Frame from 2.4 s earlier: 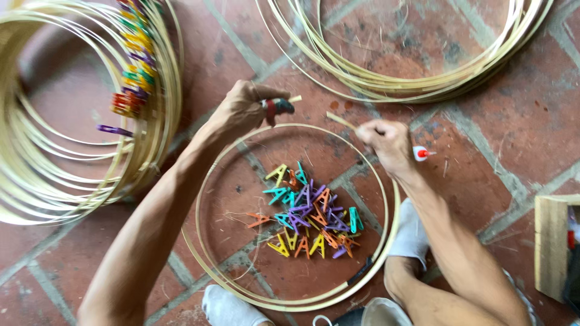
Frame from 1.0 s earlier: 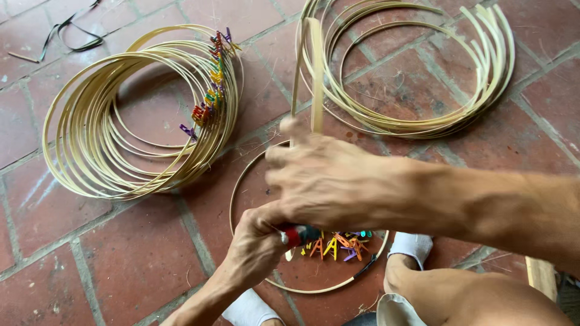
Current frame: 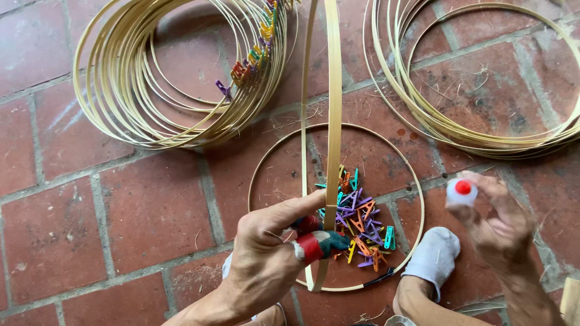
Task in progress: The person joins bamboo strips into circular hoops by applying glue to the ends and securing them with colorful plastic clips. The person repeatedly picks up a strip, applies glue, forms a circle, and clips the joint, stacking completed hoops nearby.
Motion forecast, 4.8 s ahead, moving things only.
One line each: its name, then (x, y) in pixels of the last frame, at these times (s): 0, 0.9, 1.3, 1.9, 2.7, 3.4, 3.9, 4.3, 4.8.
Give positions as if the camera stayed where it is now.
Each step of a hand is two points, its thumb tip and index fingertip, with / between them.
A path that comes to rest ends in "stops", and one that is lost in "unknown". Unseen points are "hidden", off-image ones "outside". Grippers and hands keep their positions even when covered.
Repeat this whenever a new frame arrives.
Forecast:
bamboo strip hoop: (328, 136) (316, 132) (313, 150) (352, 168) (360, 158) (348, 163) (329, 141) (344, 211) (340, 213)
glue bottle with red cap: (462, 192) (444, 231) (473, 197) (463, 208) stops
teal plastic clip: (390, 238) (390, 238) (390, 238) (390, 238) (365, 255) (342, 270) (356, 265) (382, 298) (376, 308)
yellow plastic clip: (341, 172) (341, 172) (341, 172) (341, 172) (341, 172) (341, 176) (369, 160) (401, 246) (343, 272)
left hand: (331, 241)/(330, 191) (349, 252)/(356, 200) (316, 248)/(324, 203) (319, 270)/(317, 230) (333, 269)/(346, 237) (312, 292)/(318, 250) (315, 272)/(325, 254) (327, 287)/(360, 274) (326, 294)/(357, 286)
right hand: (445, 206)/(461, 179) (450, 263)/(431, 204) (459, 221)/(467, 167) (444, 232)/(450, 230) (390, 269)/(382, 250) (353, 173)/(339, 175) (373, 154)/(370, 147) (420, 273)/(403, 235) (351, 275)/(309, 236)

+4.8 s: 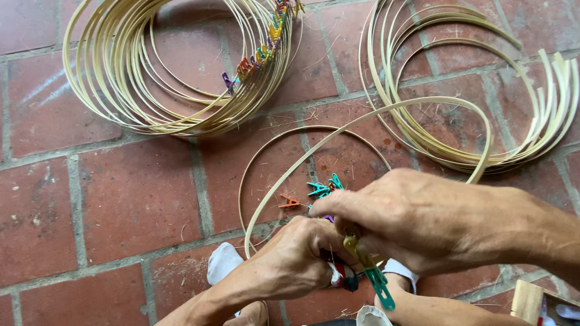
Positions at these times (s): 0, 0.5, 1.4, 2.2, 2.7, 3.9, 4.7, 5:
bamboo strip hoop: (367, 195) (370, 133) (172, 77) (155, 66) stops
bamboo strip hoop: hidden hidden (459, 101) (369, 185) (325, 202) (320, 217) (311, 240) (313, 239)
teal plastic clip: (379, 285) (345, 241) (201, 114) (221, 109) stops
yellow plastic clip: (357, 251) (300, 199) (191, 102) (216, 98) stops
left hand: (332, 276)/(360, 268) (313, 239)/(333, 215) (184, 112)/(190, 108) (284, 103)/(291, 103) (229, 132)/(234, 120) (251, 160)/(254, 153) (336, 170)/(345, 170) (338, 168)/(349, 169)
right hand: (361, 255)/(323, 221) (438, 192)/(444, 132) (417, 172)/(422, 172) (526, 206)/(550, 204) (452, 200)/(453, 190) (389, 198)/(385, 188) (372, 190)/(369, 186) (360, 176)/(359, 177)

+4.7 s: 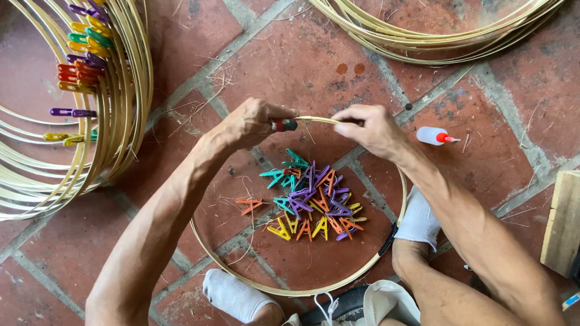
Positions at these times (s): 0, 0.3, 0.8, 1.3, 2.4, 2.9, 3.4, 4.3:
bamboo strip hoop: (297, 205) (299, 202) (296, 185) (308, 275) (199, 110) (178, 144) (241, 103) (250, 90)
glue bottle with red cap: (433, 136) (433, 136) (433, 136) (433, 136) (433, 136) (432, 113) (403, 287) (379, 273)
left hand: (286, 123)/(298, 116) (287, 121)/(301, 114) (245, 87)/(253, 78) (280, 310)/(313, 286) (230, 316)/(226, 295) outside/(211, 292) (257, 319)/(232, 268) (263, 322)/(237, 269)
right hand: (339, 129)/(335, 123) (317, 117)/(318, 117) (354, 102)/(351, 107) (349, 311)/(347, 289) (455, 147)/(479, 120) (413, 108)/(435, 84) (407, 278)/(402, 253) (404, 266)/(377, 222)

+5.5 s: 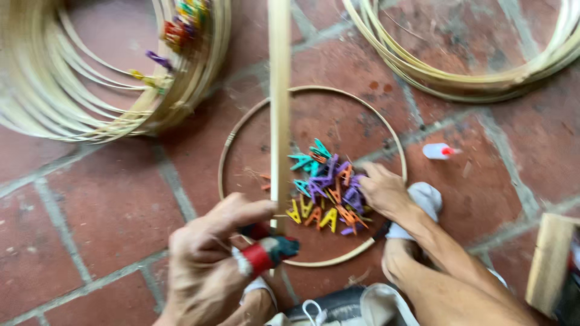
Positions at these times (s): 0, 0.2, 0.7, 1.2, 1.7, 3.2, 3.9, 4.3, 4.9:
bamboo strip hoop: (281, 127) (256, 113) (259, 121) (275, 133) (244, 98) (59, 49) (94, 51) stops
bamboo strip hoop: hidden hidden hidden hidden hidden hidden (446, 25) (399, 119) (375, 161)
purple plastic clip: (357, 184) (363, 180) (315, 231) (323, 235) (335, 241) (134, 93) (149, 91) stops
purple plastic clip: hidden hidden hidden (338, 168) hidden (127, 90) (140, 85) stops
left hand: (288, 253)/(281, 211) (292, 249)/(287, 207) (297, 257)/(296, 213) (292, 266)/(291, 226) (302, 252)/(308, 230) (129, 100)/(130, 100) (218, 100)/(222, 89) (256, 59)/(264, 45) (233, 102)/(244, 79)
right hand: (362, 184)/(361, 180) (377, 194)/(372, 170) (336, 241)/(323, 216) (346, 143)/(340, 139) (391, 116)/(393, 119) (496, 132)/(497, 125) (453, 105)/(451, 108) (485, 179)/(510, 176) (529, 121)/(564, 111)

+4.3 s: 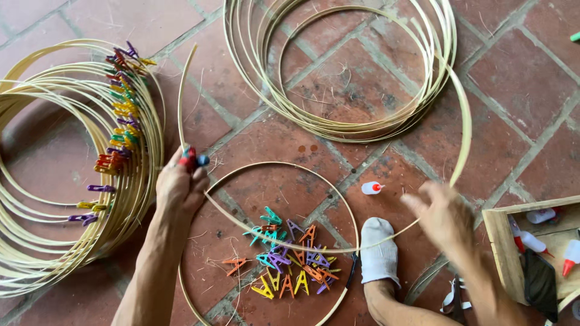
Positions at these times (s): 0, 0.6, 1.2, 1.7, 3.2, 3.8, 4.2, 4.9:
bamboo strip hoop: (324, 168) (318, 210) (290, 224) (235, 243) (274, 269) (273, 273) (273, 261) (276, 325)
left hand: (186, 157)/(190, 145) (175, 199)/(181, 176) (103, 190)/(100, 171) (117, 242)/(111, 229) (250, 203)/(258, 192) (267, 202)/(278, 195) (255, 182)/(262, 175) (254, 282)/(276, 261)
right hand: (407, 198)/(424, 189) (424, 138)/(444, 124) (450, 161)/(443, 150) (329, 189)/(333, 185) (323, 207)/(312, 197) (300, 197)/(300, 197) (302, 183)/(304, 184) (306, 266)/(306, 263)

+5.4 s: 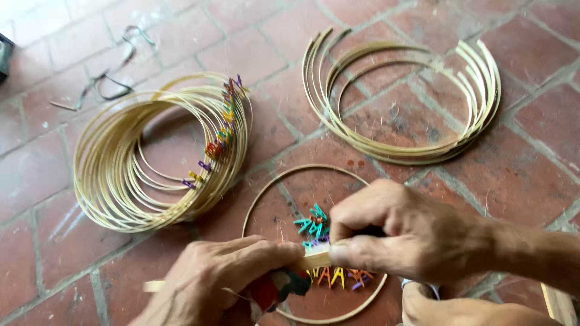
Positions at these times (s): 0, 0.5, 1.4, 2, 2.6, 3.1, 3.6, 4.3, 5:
bamboo strip hoop: (304, 263) (290, 153) (281, 164) (285, 159) (281, 160) (280, 191) (292, 177) (281, 161) (276, 176)
glue bottle with red cap: hidden hidden (372, 184) (313, 182) (330, 173) (417, 199) (401, 192) stops
purple plastic clip: (351, 248) (351, 248) (351, 248) (351, 248) (351, 248) (351, 248) (355, 244) (305, 188) (298, 198)
left hand: (250, 295)/(295, 264) (301, 246)/(299, 232) (300, 243)/(295, 212) (306, 240)/(300, 200) (301, 246)/(292, 204) (291, 270)/(284, 233) (304, 256)/(299, 229) (309, 236)/(302, 207) (300, 248)/(299, 230)
right hand: (334, 268)/(354, 268) (298, 210)/(296, 203) (385, 213)/(381, 188) (371, 216)/(347, 180) (379, 207)/(361, 163) (418, 205)/(429, 196) (359, 254)/(358, 240) (341, 205)/(336, 189) (350, 190)/(342, 177)

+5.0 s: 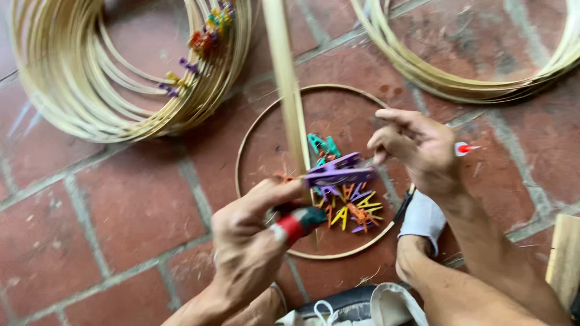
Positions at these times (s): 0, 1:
bamboo strip hoop: (292, 109) (350, 85)
purple plastic clip: (338, 172) (352, 203)
left hand: (316, 217)/(316, 193) (318, 230)/(340, 206)
right hand: (389, 136)/(379, 115) (453, 131)/(449, 97)

